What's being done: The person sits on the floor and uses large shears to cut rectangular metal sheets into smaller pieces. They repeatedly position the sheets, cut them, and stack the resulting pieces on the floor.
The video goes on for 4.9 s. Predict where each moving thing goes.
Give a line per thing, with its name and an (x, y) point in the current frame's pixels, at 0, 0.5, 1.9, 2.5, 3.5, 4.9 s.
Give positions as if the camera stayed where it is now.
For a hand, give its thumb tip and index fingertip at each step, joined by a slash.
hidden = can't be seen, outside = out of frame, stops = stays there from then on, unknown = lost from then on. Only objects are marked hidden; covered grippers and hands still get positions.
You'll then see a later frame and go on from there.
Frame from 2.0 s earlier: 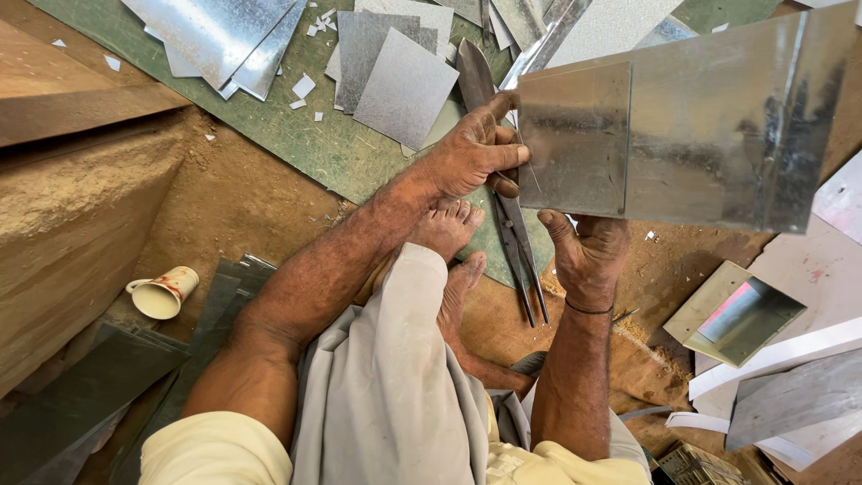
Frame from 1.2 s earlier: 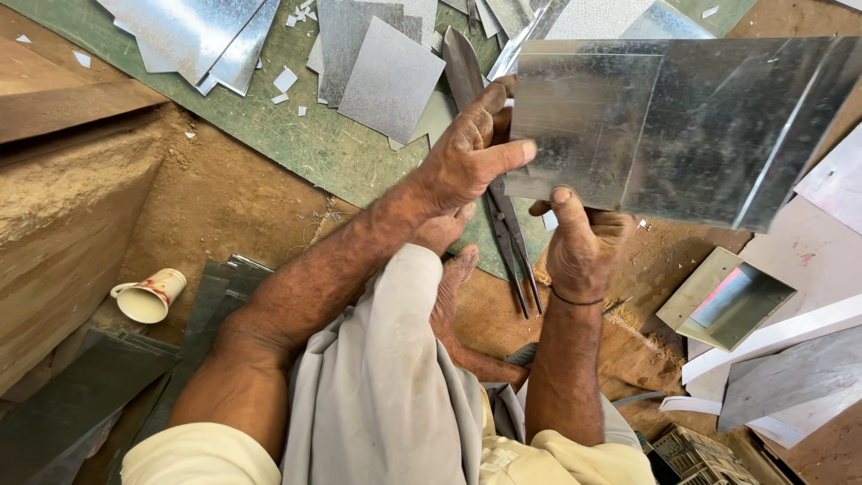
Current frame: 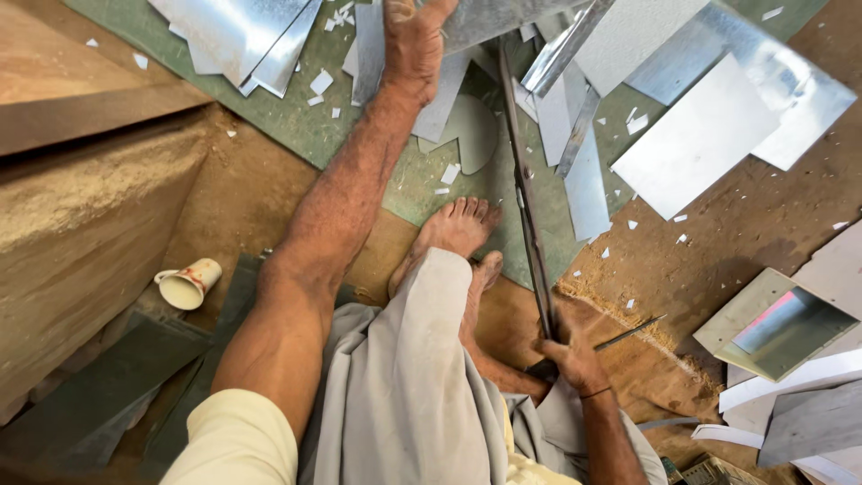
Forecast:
large metal shears: (524, 182) (531, 190) (525, 180) (526, 163) (536, 169) (535, 178)
small square metal plate: (478, 19) (488, 28) (487, 58) (484, 66) (465, 44) (469, 62)
creased rectangular metal sheet: (525, 11) (553, 24) (556, 55) (560, 59) (568, 60) (566, 64)
left hand: outside (461, 3)/outside (478, 44)/outside (481, 78)/(435, 31) (442, 52)/(437, 19) (454, 57)/(439, 57)
right hand: (533, 342)/(538, 321) (518, 329)/(518, 308) (515, 302)/(520, 307) (517, 281)/(524, 285) (539, 311)/(545, 278) (537, 287)/(544, 290)

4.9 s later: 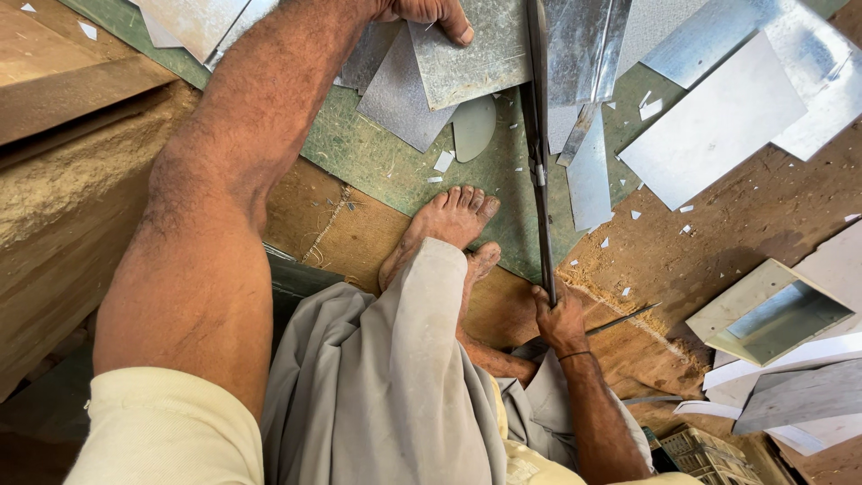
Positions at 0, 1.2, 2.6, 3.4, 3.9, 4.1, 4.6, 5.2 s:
large metal shears: (539, 171) (587, 147) stops
small square metal plate: (471, 51) (527, 163) (605, 221) (609, 218) (658, 346) (648, 397) (641, 371) (628, 129)
creased rectangular metal sheet: (582, 48) (629, 35) stops
long shiny metal strip: hidden hidden hidden outside hidden hidden outside (720, 57)
left hand: (453, 45)/(437, 43) (500, 156)/(502, 131) outside outside outside outside outside (468, 65)/(464, 32)
right hand: (535, 290)/(543, 290) (532, 217)/(547, 193) (606, 246)/(612, 241) (611, 250)/(613, 246) (643, 377)/(650, 374) (633, 421)/(644, 416) (630, 397)/(635, 390) (637, 174)/(658, 148)

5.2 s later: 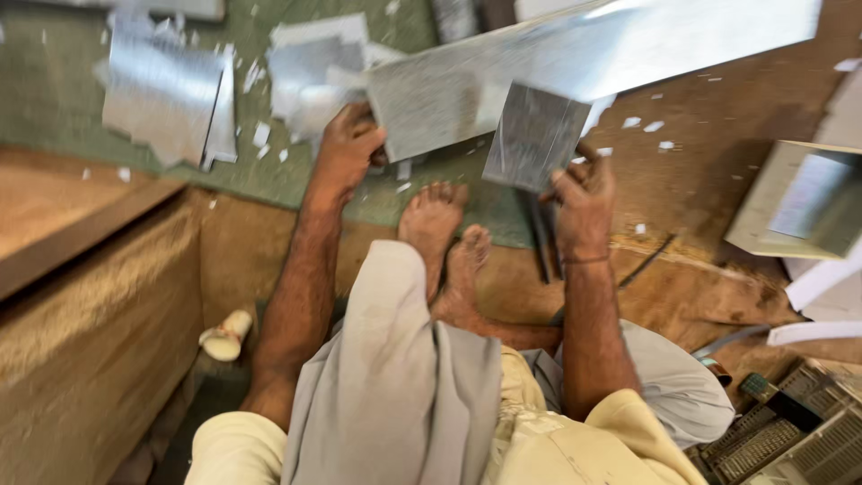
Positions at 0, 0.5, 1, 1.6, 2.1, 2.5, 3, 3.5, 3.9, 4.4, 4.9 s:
small square metal plate: (536, 137) (470, 110) (464, 107) (463, 104) (463, 105) (458, 108) (487, 113) (521, 132) (536, 135) (505, 115) (474, 116)
long shiny metal strip: (593, 54) (595, 90) (581, 84) (582, 86) (586, 89) (580, 89) (576, 88) (591, 80) (627, 105) (634, 89) (625, 92)
left hand: (383, 131)/(379, 109) (434, 125)/(419, 85) (433, 121)/(415, 72) (433, 120)/(414, 72) (431, 124)/(414, 76) (429, 125)/(412, 75) (434, 113)/(417, 83) (440, 133)/(444, 104) (442, 128)/(438, 103) (448, 124)/(440, 89) (439, 128)/(427, 85)
right hand: (558, 172)/(575, 144) (500, 137)/(507, 106) (471, 163)/(490, 111) (464, 161)/(475, 115) (462, 159)/(476, 117) (476, 151)/(483, 110) (521, 136)/(519, 96) (548, 165)/(557, 130) (556, 168)/(572, 135) (533, 152)/(551, 113) (493, 149)/(516, 109)

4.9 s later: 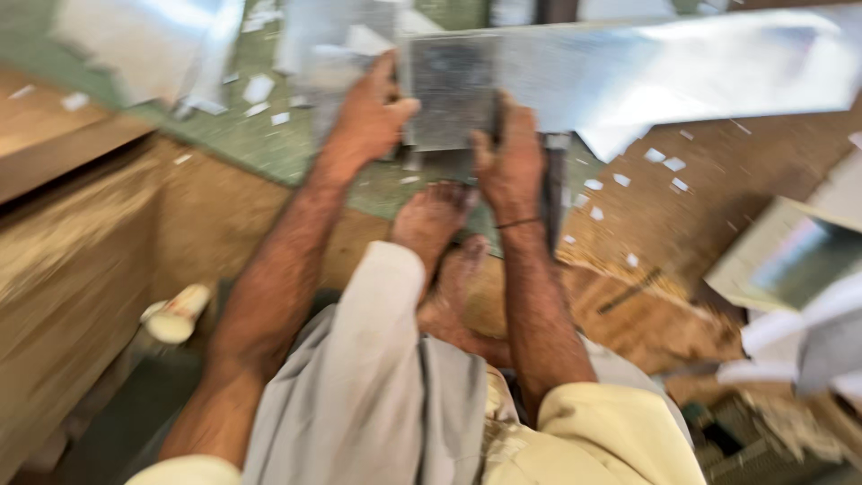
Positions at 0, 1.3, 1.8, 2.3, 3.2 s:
long shiny metal strip: (633, 74) (592, 67) (594, 67) (597, 70) (611, 68)
left hand: (412, 106)/(397, 48) (401, 98)/(381, 39) (403, 98)/(384, 42) (426, 81)/(410, 74) (437, 82)/(400, 30)
right hand: (476, 133)/(506, 87) (447, 151)/(455, 101) (445, 147)/(455, 99) (446, 142)/(460, 100) (526, 249)/(567, 218)

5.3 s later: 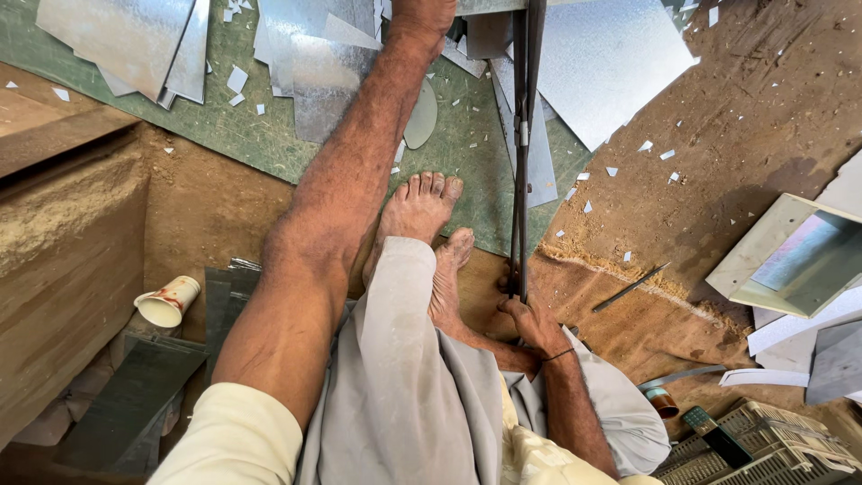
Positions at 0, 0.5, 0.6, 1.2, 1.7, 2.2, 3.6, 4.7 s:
large metal shears: (523, 135) (526, 133) (529, 131) (530, 122) (527, 119) (532, 77) (522, 108) (522, 108)
small square metal plate: hidden hidden hidden (493, 6) (491, 5) (374, 68) (456, 84) (447, 79)
long shiny metal strip: hidden hidden hidden (667, 14) (663, 15) outside (771, 19) outside
right hand: (504, 303)/(505, 282) (510, 276)/(517, 272) (513, 274)/(518, 275) (510, 271)/(515, 268) (516, 253)/(523, 265) (501, 248)/(531, 253) outside outside

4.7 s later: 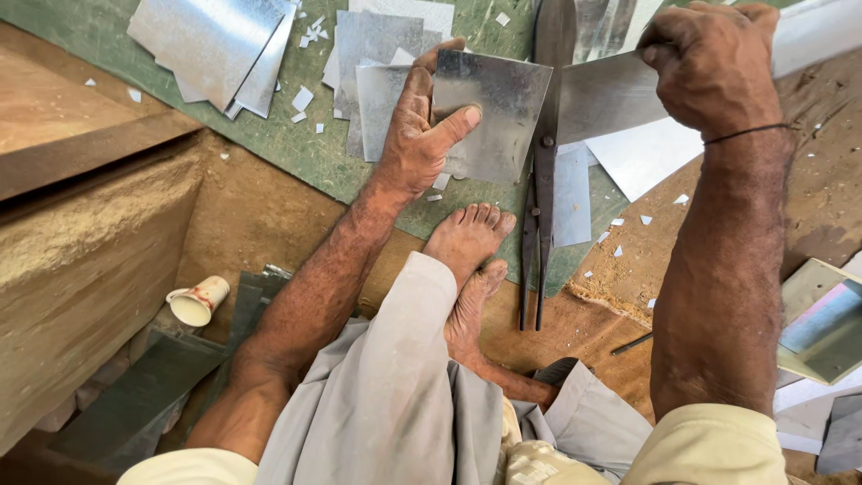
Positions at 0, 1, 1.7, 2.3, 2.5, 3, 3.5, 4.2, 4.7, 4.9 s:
large metal shears: (545, 145) (545, 145) (545, 145) (545, 145) (537, 173) (543, 229) (545, 233) (549, 200) (551, 194) (553, 193)
small square metal plate: (488, 116) (473, 93) (472, 90) (474, 81) (488, 87) (512, 60) (507, 43) (520, 62) (525, 65) (528, 66)
long shiny metal strip: (714, 67) (606, 86) (603, 84) (613, 76) (627, 85) (647, 63) (667, 49) (669, 70) (672, 74) (674, 75)
left hand: (476, 115)/(460, 47) (462, 97)/(422, 34) (463, 99)/(421, 33) (464, 94)/(428, 30) (475, 86)/(438, 28) (488, 25)/(470, 38) (493, 24)/outside (501, 32)/(476, 44) (509, 40)/(481, 61) (507, 42)/(482, 64)
right hand: (662, 39)/(652, 58) (485, 165)/(504, 104) (483, 153)/(495, 110) (515, 276)/(556, 245) (513, 304)/(545, 275) (508, 347)/(513, 355) (515, 353)/(519, 353) (520, 351)/(523, 313) (514, 321)/(543, 302) (523, 316)/(533, 311)

